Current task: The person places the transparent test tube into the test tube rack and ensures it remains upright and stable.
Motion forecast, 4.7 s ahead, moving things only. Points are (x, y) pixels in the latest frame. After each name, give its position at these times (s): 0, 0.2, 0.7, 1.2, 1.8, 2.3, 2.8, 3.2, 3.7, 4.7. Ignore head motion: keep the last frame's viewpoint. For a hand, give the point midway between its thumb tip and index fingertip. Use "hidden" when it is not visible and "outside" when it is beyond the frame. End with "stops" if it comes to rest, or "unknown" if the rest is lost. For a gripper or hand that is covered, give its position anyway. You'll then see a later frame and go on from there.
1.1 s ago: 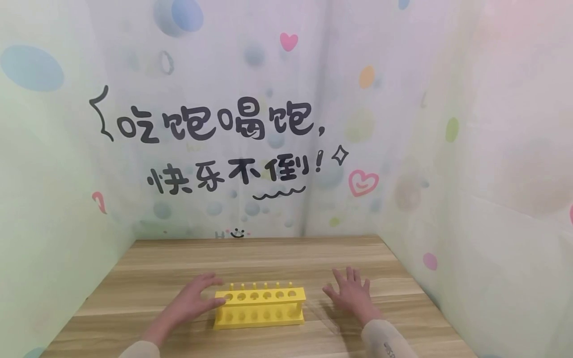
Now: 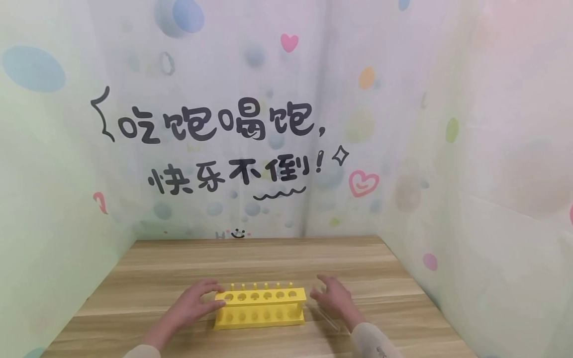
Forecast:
transparent test tube: (326, 316) (326, 316) (323, 315) hidden hidden (310, 279) (313, 262) (316, 258) (307, 249) (297, 261)
right hand: (313, 283) (311, 286) (307, 294) (307, 298) (310, 298) (310, 280) (312, 262) (314, 256) (304, 252) (294, 261)

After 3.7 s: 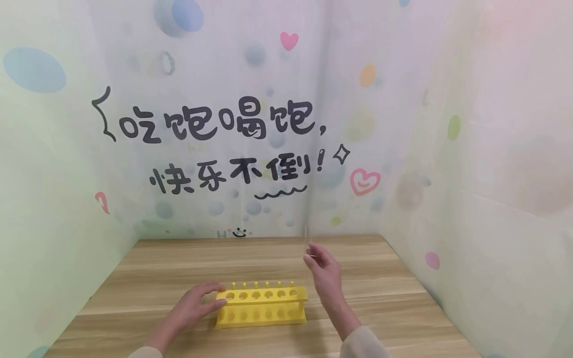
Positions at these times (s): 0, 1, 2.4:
transparent test tube: (308, 248) (298, 260) (294, 292)
right hand: (305, 251) (295, 260) (291, 282)

